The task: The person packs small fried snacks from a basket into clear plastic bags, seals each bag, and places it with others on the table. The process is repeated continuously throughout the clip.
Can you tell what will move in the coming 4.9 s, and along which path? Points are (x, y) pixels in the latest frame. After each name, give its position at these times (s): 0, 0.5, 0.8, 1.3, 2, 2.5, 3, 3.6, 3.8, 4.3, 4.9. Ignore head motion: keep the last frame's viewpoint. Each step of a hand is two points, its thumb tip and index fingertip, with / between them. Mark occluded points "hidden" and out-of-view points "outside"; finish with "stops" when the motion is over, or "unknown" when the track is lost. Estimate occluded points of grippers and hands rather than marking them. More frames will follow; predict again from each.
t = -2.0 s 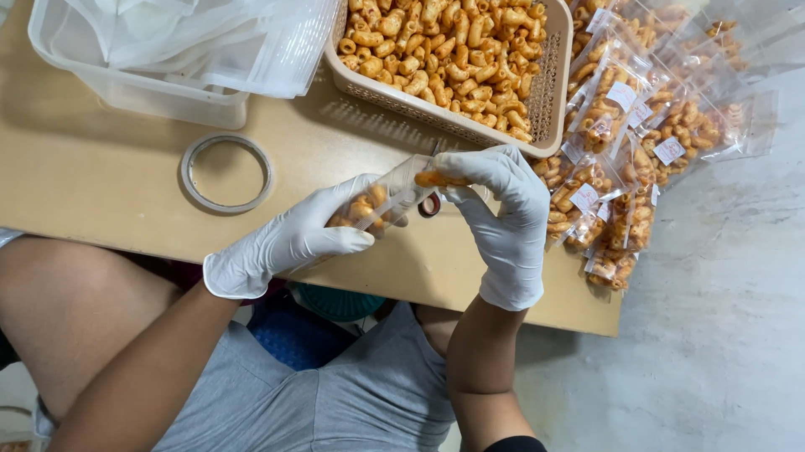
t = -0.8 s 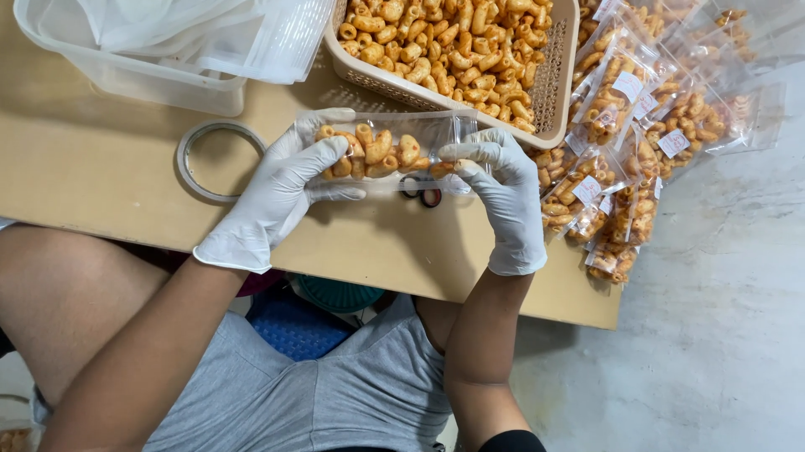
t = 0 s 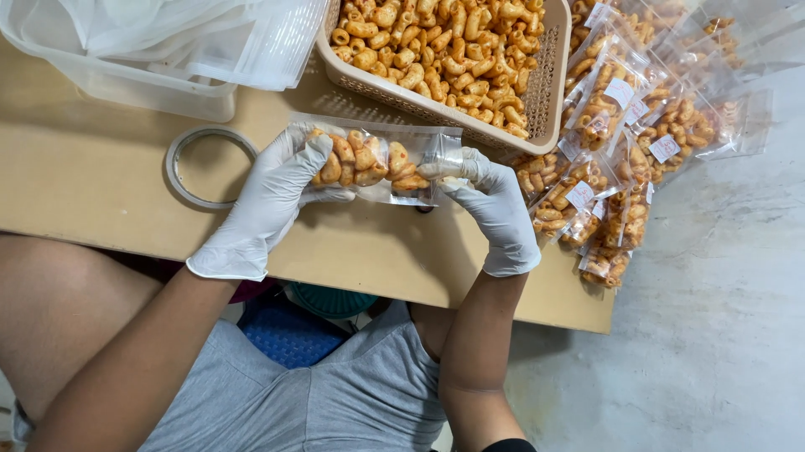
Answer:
clear plastic bag of snacks: (376, 161) (378, 158) (379, 157) (382, 164) (383, 158) (374, 179) (369, 180) (364, 184) stops
orange fried macaroni snack piece: (410, 183) (414, 179) (415, 179) (391, 189) (395, 180) hidden hidden hidden hidden hidden hidden
left hand: (333, 132)/(338, 128) (326, 130)/(336, 128) (328, 130)/(337, 130) (332, 137)/(340, 135) (340, 139)/(337, 116) (397, 229)/(360, 126) (395, 216)/(349, 145) (368, 200)/(348, 155) (367, 199)/(347, 163) (376, 201)/(342, 176) (377, 206)/(347, 169)
right hand: (429, 183)/(425, 168) (431, 178)/(428, 160) (426, 182)/(424, 162) (424, 185)/(417, 180) (423, 178)/(418, 152) (414, 194)/(396, 180) (408, 186)/(400, 169) (393, 193)/(388, 185) (389, 194)/(376, 185) (391, 187)/(379, 167) (385, 194)/(373, 173)

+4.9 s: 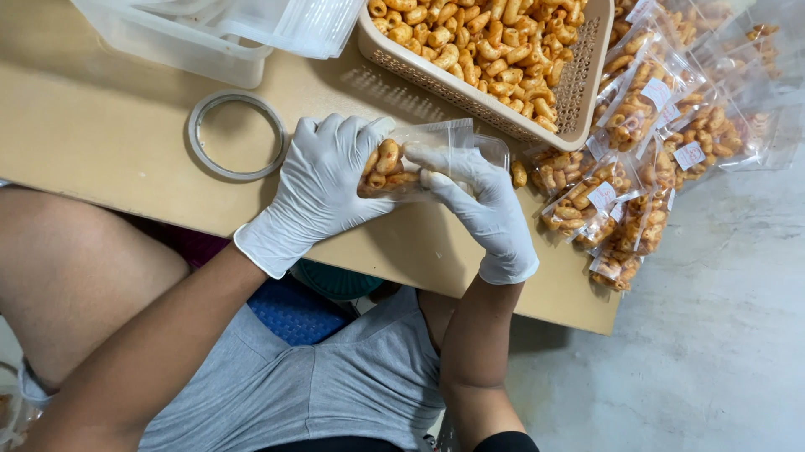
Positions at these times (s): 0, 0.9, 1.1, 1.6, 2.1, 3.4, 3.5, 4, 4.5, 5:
left hand: (402, 187)/(376, 145) (401, 182)/(386, 121) (400, 183)/(383, 122) (403, 185)/(386, 121) (397, 188)/(385, 121) (393, 182)/(383, 121) (393, 180)/(380, 126) (398, 180)/(373, 146) (395, 180)/(382, 135) (391, 185)/(383, 117)
right hand: (415, 175)/(405, 152) (418, 182)/(422, 162) (416, 180)/(421, 159) (416, 184)/(426, 168) (413, 182)/(420, 170) (408, 178)/(412, 159) (406, 181)/(409, 160) (405, 190)/(401, 170) (403, 185)/(400, 164) (428, 161)/(415, 154)

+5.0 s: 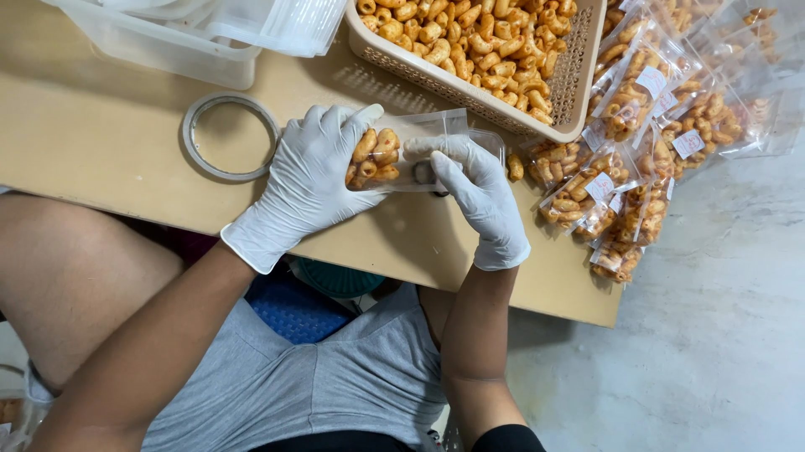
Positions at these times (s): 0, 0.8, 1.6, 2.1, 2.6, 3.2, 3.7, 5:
clear plastic bag of snacks: (384, 154) (385, 150) (371, 135) (369, 131) (368, 140) (363, 139) (360, 140) (369, 137)
left hand: (386, 182)/(375, 115) (396, 178)/(378, 115) (393, 180)/(367, 71) (402, 171)/(362, 98) (405, 192)/(359, 70) (400, 182)/(353, 74) (409, 203)/(354, 71) (412, 174)/(372, 70)
right hand: (421, 157)/(408, 150) (475, 139)/(453, 135) (454, 50)/(461, 8) (437, 51)/(445, 38) (466, 51)/(461, 34) (468, 32)/(458, 23) (467, 25)/(463, 29) (522, 2)/outside

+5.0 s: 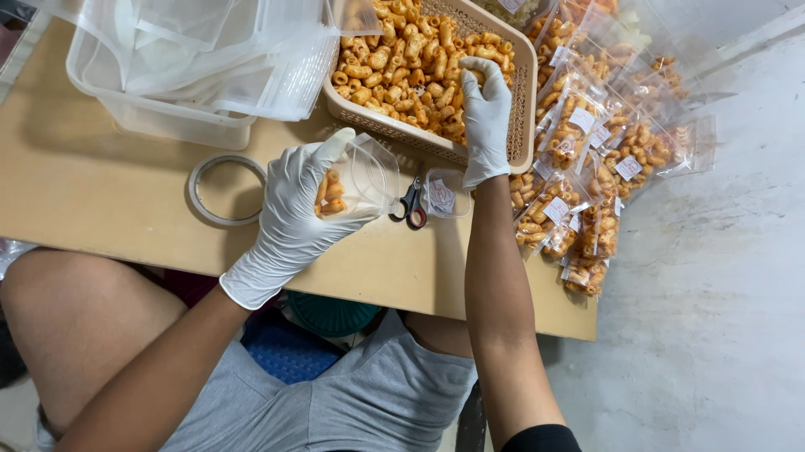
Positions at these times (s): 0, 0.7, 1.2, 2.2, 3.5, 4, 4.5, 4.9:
clear plastic bag of snacks: (345, 185) (351, 189) (350, 189) (348, 191) (358, 202) (353, 188) stops
orange fried macaroni snack piece: hidden (440, 91) (453, 64) (415, 156) (362, 202) (356, 192) stops
orange fried macaroni snack piece: hidden hidden hidden hidden hidden hidden (430, 116) (423, 154)
left hand: (384, 213)/(343, 132) (389, 215)/(355, 138) (386, 216)/(351, 144) (387, 215)/(355, 146) (381, 234)/(369, 158) (383, 219)/(351, 142) stops
right hand: (464, 70)/(461, 62) (459, 100)/(432, 81) (449, 66)/(457, 55) (417, 152)/(419, 144) (389, 207)/(369, 190) (411, 108)/(399, 106) (418, 113)/(405, 99) (426, 156)/(423, 140)

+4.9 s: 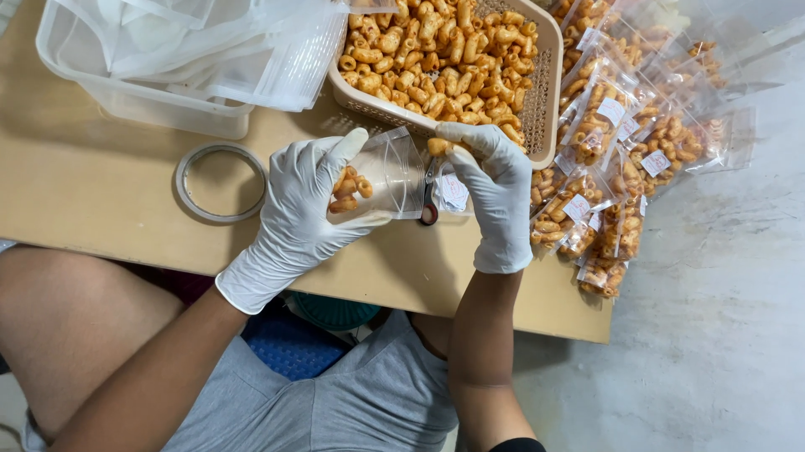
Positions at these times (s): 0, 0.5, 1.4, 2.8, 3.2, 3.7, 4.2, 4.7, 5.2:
clear plastic bag of snacks: (361, 182) (363, 199) (365, 187) (361, 195) (358, 199) (387, 187) (394, 195) (401, 183) (366, 186)
orange fried macaroni snack piece: (439, 147) (395, 205) (393, 175) hidden hidden hidden hidden hidden hidden
left hand: (390, 216)/(363, 135) (389, 237)/(374, 151) (379, 216)/(369, 139) (381, 224)/(363, 147) (380, 220)/(354, 167) (365, 210)/(358, 143) (372, 198)/(367, 165) (378, 205)/(342, 122) (386, 202)/(351, 147)
right hand: (441, 148)/(439, 130) (413, 203)/(404, 190) (401, 186)/(406, 163) (404, 203)/(393, 206) (378, 224)/(356, 206) (442, 197)/(418, 178) (442, 215)/(423, 184) (452, 186)/(428, 167) (467, 182)/(430, 174)

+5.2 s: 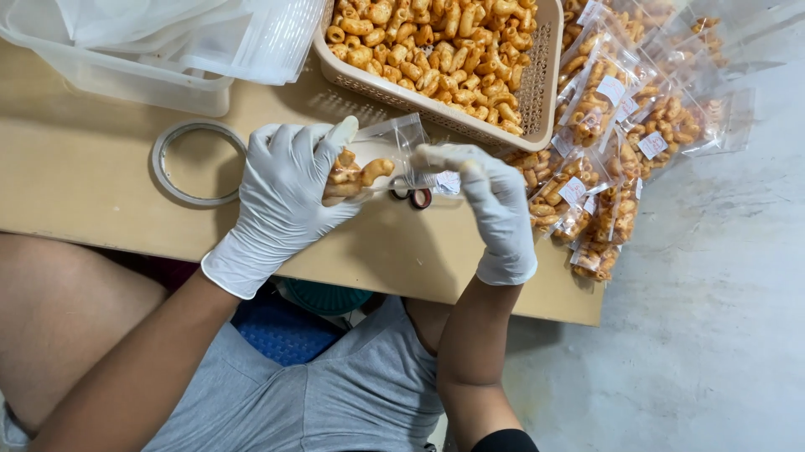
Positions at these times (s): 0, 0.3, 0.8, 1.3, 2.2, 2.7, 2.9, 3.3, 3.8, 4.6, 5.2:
clear plastic bag of snacks: (356, 168) (349, 156) (344, 161) (352, 168) (353, 182) (357, 174) (358, 170) (357, 161) (354, 176) (358, 186) (354, 170)
orange fried macaroni snack piece: hidden hidden hidden (443, 74) (396, 169) (357, 161) (359, 154) (355, 142) hidden hidden hidden
left hand: (378, 185)/(340, 126) (363, 183)/(330, 98) (386, 199)/(341, 103) (387, 201)/(349, 112) (379, 195)/(341, 131) (380, 196)/(349, 133) (383, 192)/(356, 127) (382, 187)/(357, 122) (384, 195)/(355, 134) (379, 198)/(368, 140) (368, 191)/(351, 118)
right hand: (463, 164)/(424, 155) (442, 76)/(437, 58) (425, 92)/(424, 96) (448, 76)/(441, 65) (396, 166)/(393, 153) (445, 155)/(445, 153) (446, 128)/(427, 140) (463, 86)/(452, 56) (375, 215)/(370, 168) (385, 205)/(375, 208) (450, 89)/(441, 72)

